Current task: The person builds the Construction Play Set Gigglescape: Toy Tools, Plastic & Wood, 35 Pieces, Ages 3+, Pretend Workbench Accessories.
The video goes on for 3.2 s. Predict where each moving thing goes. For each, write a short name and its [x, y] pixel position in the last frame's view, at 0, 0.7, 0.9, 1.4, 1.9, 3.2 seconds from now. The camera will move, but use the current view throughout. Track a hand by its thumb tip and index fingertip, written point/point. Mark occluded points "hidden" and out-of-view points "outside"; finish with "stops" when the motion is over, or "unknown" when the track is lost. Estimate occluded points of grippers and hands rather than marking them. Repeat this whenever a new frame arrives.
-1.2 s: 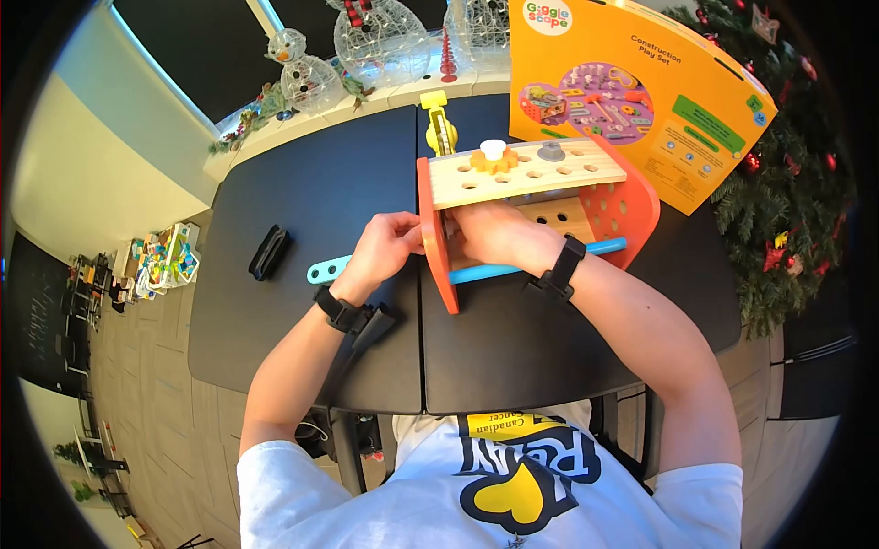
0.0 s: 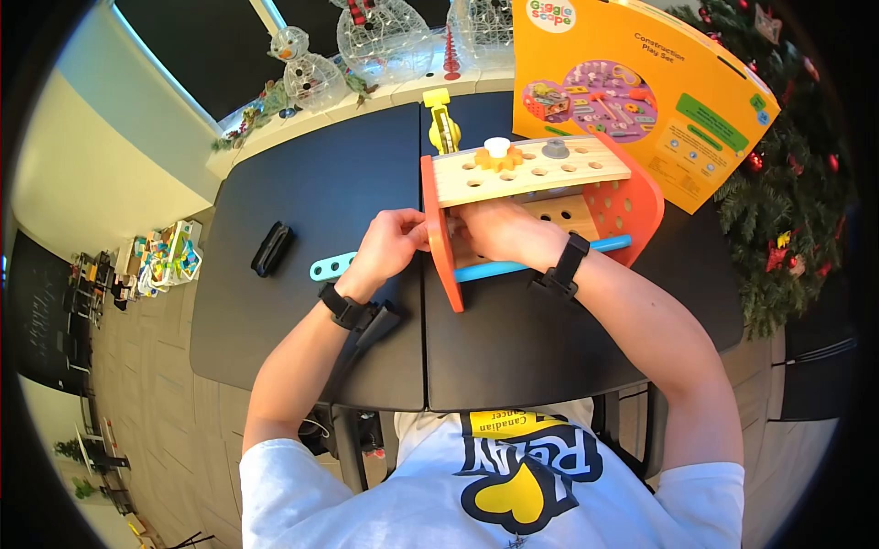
wooden toy workbench with orange sides: [541, 209] [541, 209] [541, 209] [524, 203] [512, 166] [505, 186]
light blue strip with holes: [338, 265] [338, 265] [338, 265] [338, 265] [338, 265] [395, 180]
left hand: [435, 222]/[437, 225] [433, 220]/[435, 227] [419, 198]/[428, 214] [419, 167]/[434, 177] [425, 207]/[411, 144] [411, 204]/[370, 157]
right hand: [464, 229]/[454, 219] [492, 243]/[482, 219] [605, 190]/[600, 175] [614, 130]/[586, 151] [606, 179]/[604, 127] [595, 231]/[607, 151]

